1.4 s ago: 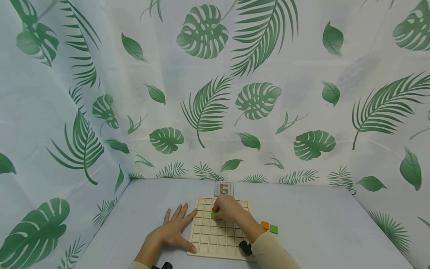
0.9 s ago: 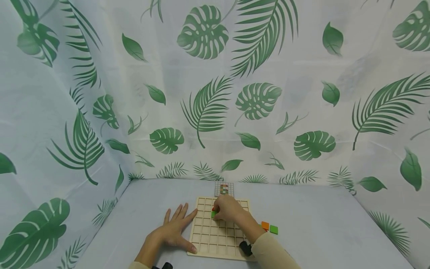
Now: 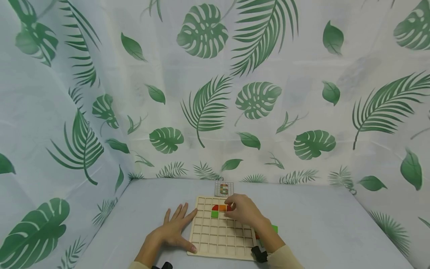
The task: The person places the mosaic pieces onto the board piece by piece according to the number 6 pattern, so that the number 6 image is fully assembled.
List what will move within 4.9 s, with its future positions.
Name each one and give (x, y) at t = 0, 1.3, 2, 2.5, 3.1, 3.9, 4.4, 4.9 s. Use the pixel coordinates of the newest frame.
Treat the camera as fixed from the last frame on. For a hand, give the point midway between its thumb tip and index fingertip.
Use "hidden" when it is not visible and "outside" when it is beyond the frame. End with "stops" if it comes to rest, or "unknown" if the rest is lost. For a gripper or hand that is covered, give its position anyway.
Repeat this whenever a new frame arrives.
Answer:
orange square tile: (265, 225) (265, 225) (265, 225) (265, 225) (265, 225) (261, 219) (260, 217) (256, 207)
right hand: (231, 209) (260, 212) (268, 218) (272, 224) (271, 225) (268, 218) (265, 217) (261, 206)

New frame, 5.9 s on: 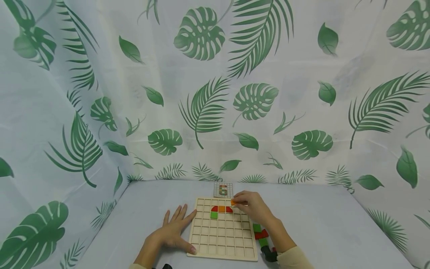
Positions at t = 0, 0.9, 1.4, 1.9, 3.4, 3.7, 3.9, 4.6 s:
orange square tile: (234, 203) (220, 212) (216, 221) (215, 223) hidden (214, 223) stops
right hand: (240, 204) (228, 213) (223, 219) (222, 223) unknown

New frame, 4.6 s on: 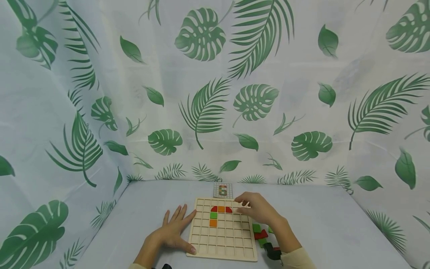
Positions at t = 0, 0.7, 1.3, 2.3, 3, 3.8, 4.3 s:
green square tile: (257, 227) (257, 227) (257, 227) (255, 225) (255, 224) (241, 207) (233, 211)
right hand: (242, 205) (251, 206) (258, 217) (261, 227) (262, 222) (246, 207) (238, 211)

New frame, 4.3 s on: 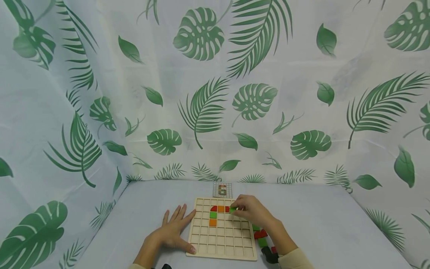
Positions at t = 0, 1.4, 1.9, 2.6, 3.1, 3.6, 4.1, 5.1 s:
green square tile: (232, 211) (224, 222) stops
right hand: (238, 210) (231, 222) (227, 223) (227, 223) (232, 217) (240, 214) (249, 214) (270, 231)

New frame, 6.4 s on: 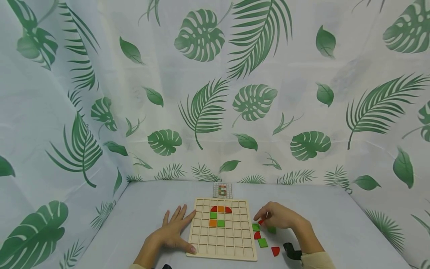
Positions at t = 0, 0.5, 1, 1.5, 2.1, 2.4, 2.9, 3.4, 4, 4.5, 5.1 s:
red quarter-circle tile: (261, 222) (251, 209) (242, 209) (236, 211) (231, 216) (229, 220) (228, 223) stops
right hand: (265, 223) (255, 210) (247, 206) (241, 208) (236, 213) (235, 217) (234, 221) (234, 222) (234, 224) (245, 219) (264, 223)

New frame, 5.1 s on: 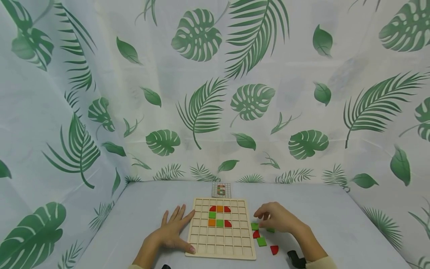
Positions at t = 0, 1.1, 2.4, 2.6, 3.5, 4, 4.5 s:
green square tile: (270, 229) (269, 227) (243, 216) (237, 216) (217, 219) (212, 223) (211, 229)
right hand: (263, 222) (275, 228) (249, 214) (242, 214) (223, 218) (220, 223) (219, 228)

